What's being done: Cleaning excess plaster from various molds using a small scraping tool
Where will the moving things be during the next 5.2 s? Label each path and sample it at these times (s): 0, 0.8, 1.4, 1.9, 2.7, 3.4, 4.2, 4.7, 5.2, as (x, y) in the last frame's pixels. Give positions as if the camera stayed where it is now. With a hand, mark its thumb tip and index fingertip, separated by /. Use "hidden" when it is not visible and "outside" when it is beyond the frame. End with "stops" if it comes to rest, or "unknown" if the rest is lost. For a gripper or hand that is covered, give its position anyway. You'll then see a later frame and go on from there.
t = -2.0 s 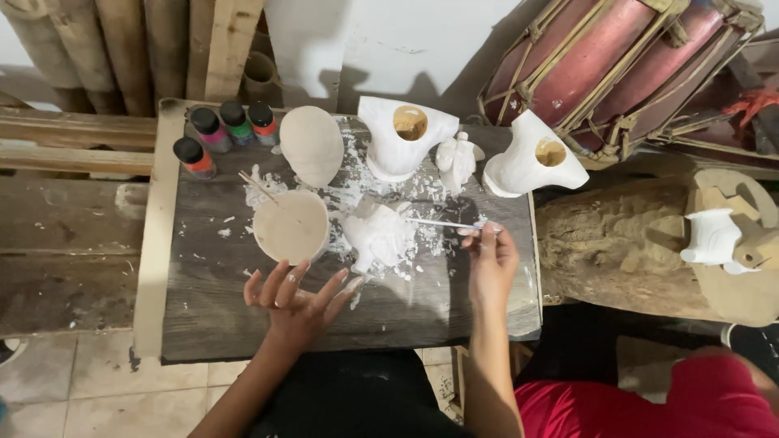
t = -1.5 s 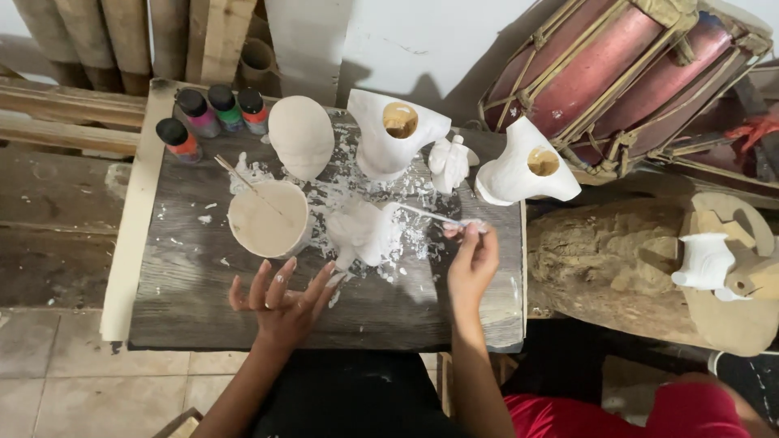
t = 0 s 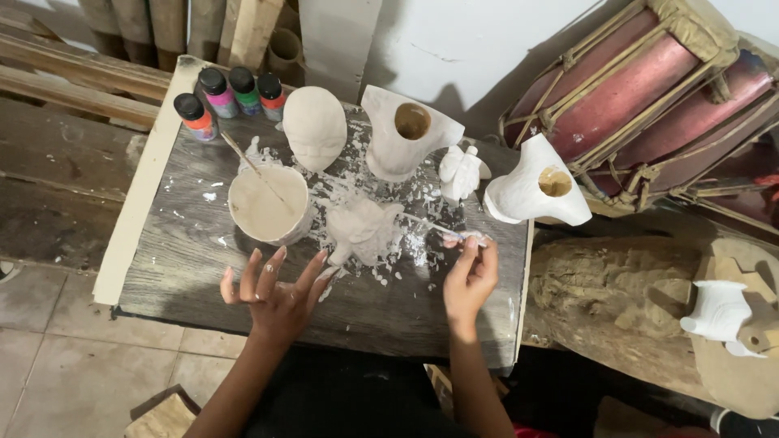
thin plaster-coated hand tool: (441, 229) (436, 227) (433, 229) (423, 230) (252, 224) stops
white carved ornate puppet head with neck peg: (360, 230) (360, 230) (360, 230) (360, 230) (360, 230) (359, 228) (370, 233) (382, 241) (400, 246)
left hand: (330, 279)/(326, 255) (330, 276)/(326, 254) (328, 272)/(328, 256) (298, 280)/(280, 261) (197, 228)/(173, 202) (181, 212)/(145, 186) (171, 209)/(140, 184) (170, 214)/(137, 186) (180, 225)/(146, 197)
right hand: (478, 242)/(463, 241) (466, 235)/(451, 237) (462, 237)/(447, 241) (460, 252)/(450, 249) (328, 282)/(331, 300) (315, 253)/(326, 272) (341, 266)/(342, 282) (379, 284)/(355, 293) (392, 292)/(377, 294)

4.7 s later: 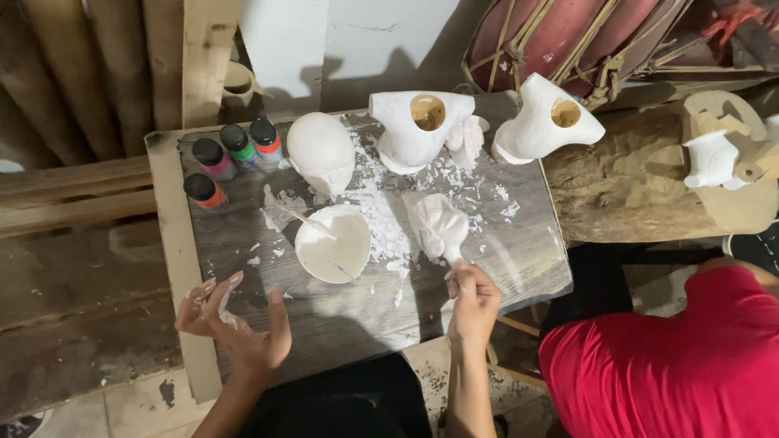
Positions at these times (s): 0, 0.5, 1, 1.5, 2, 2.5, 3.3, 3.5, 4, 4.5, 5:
white carved ornate puppet head with neck peg: (439, 227) (455, 225) (432, 225) (419, 223) (418, 225) (421, 230) (417, 224) stops
left hand: (269, 294)/(234, 284) (283, 299)/(245, 289) (280, 303)/(245, 296) (281, 308)/(248, 303) (345, 321)/(326, 317) (406, 290)/(392, 280) (410, 248)/(389, 234) (396, 237)/(397, 242) (464, 225)/(455, 212) (493, 212)/(500, 207) (468, 224)/(477, 232)
right hand: (462, 267)/(447, 284) (472, 268)/(463, 276) (458, 261)/(447, 263) (441, 257)/(443, 272) (438, 262)/(431, 275) (442, 265)/(433, 280) (492, 216)/(487, 219) (486, 200)/(482, 217) (482, 204)/(473, 213) (492, 226)/(473, 221) (489, 222)/(478, 225)

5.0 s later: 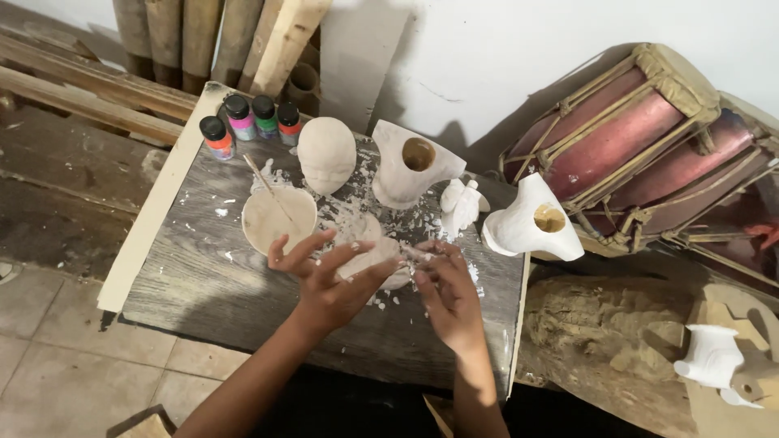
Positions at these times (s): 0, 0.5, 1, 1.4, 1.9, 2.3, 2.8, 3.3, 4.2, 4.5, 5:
thin plaster-coated hand tool: hidden hidden hidden hidden (270, 253) (271, 227) (299, 232) (400, 264) (380, 265) (379, 260) (377, 247)
left hand: (386, 257)/(391, 268) (382, 253)/(367, 261) (354, 237)/(339, 254) (270, 210)/(255, 210) (237, 197)/(225, 178) (224, 188)/(222, 175) (219, 190)/(223, 174) (214, 192)/(218, 173) (205, 188)/(210, 172) (201, 185)/(208, 171) (207, 195)/(212, 176)
right hand: (419, 275)/(407, 272) (436, 255)/(424, 252) (395, 261)/(408, 262) (362, 254)/(370, 256) (260, 264)/(273, 258) (269, 239)/(266, 241) (330, 226)/(320, 224) (443, 273)/(441, 274) (392, 272)/(391, 279) (388, 266)/(386, 275) (387, 251)/(387, 257)

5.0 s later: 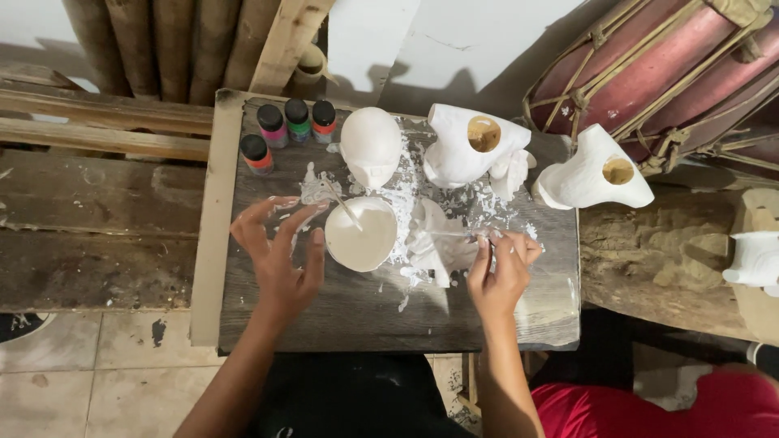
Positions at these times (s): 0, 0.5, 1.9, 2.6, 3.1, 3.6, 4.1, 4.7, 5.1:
thin plaster-coated hand tool: (472, 235) (475, 223) (487, 229) (375, 242) (482, 249) (495, 241) (470, 241) (465, 232) (461, 229)
left hand: (317, 228)/(319, 209) (323, 232)/(325, 213) (367, 271)/(341, 226) (362, 281)/(347, 229) (371, 287)/(347, 235) (410, 306)/(388, 273) (424, 298)/(411, 268) (428, 302)/(422, 270) (431, 302)/(421, 261)
right hand: (485, 237)/(486, 243) (492, 227)/(493, 233) (537, 237)/(526, 236) (377, 252)/(371, 256) (540, 245)/(535, 245) (533, 247)/(523, 247) (498, 242)/(490, 245) (481, 228)/(479, 236) (491, 221)/(482, 227)

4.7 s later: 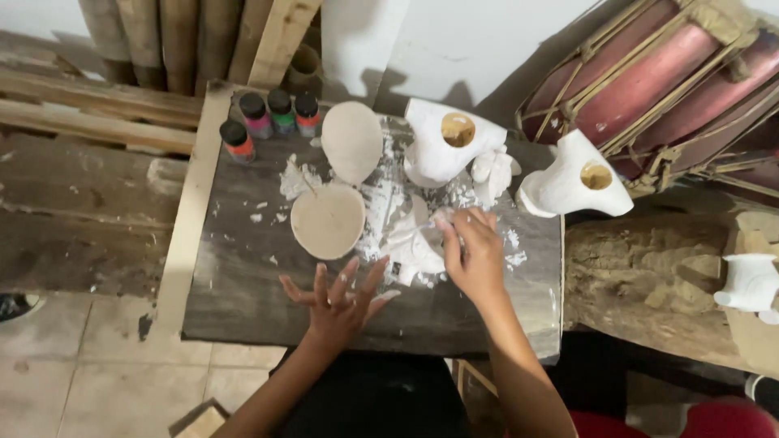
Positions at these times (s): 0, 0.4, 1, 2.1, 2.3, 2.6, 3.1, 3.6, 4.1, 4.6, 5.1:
thin plaster-coated hand tool: (428, 225) (427, 223) (432, 238) (438, 235) (440, 224) (460, 235) (452, 223) (433, 215) (440, 226) (324, 226) (406, 237)
left hand: (387, 296)/(382, 261) (388, 294)/(380, 250) (391, 295)/(383, 258) (387, 293)/(394, 253) (391, 286)/(395, 249) (393, 290)/(392, 250) (387, 278)/(382, 245) (372, 279)/(356, 241) (348, 275)/(308, 229) (327, 273)/(280, 229) (323, 275)/(264, 231)
right hand: (445, 222)/(443, 231) (456, 216)/(448, 222) (465, 235)/(464, 250) (479, 235)/(472, 246) (467, 224)/(463, 237) (492, 232)/(485, 245) (481, 226)/(474, 235) (454, 214)/(445, 222) (489, 235)/(475, 233) (328, 233)/(324, 238) (460, 240)/(455, 235)

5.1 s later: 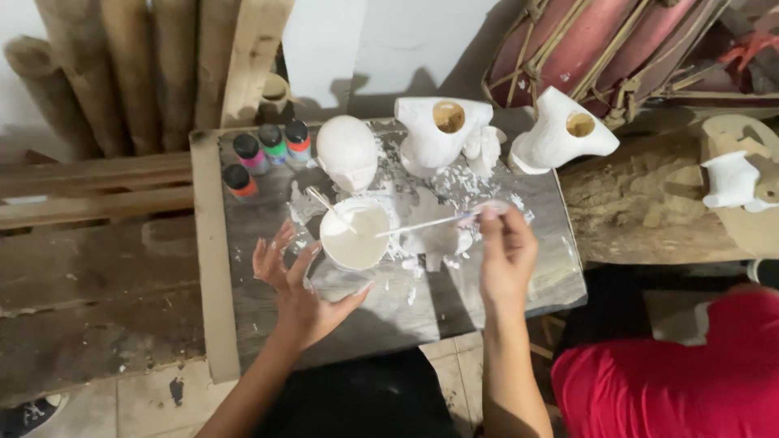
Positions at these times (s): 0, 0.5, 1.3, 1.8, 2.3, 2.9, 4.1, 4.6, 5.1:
thin plaster-coated hand tool: (438, 221) (495, 242) (478, 248) (457, 245) (450, 243) (470, 257) (496, 259) (489, 259) (502, 244)
left hand: (370, 278)/(315, 251) (380, 276)/(334, 247) (384, 282)/(346, 255) (384, 283)/(346, 258) (383, 284)/(342, 259) (386, 286)/(348, 261) (402, 273)/(371, 246) (408, 273)/(381, 247) (406, 272)/(380, 249)
right hand: (489, 209)/(482, 207) (529, 238)/(525, 238) (505, 250)/(500, 256) (472, 245)/(469, 252) (464, 244)/(463, 250) (487, 262)/(484, 266) (523, 266)/(516, 270) (512, 265)/(506, 268) (520, 248)/(514, 252)

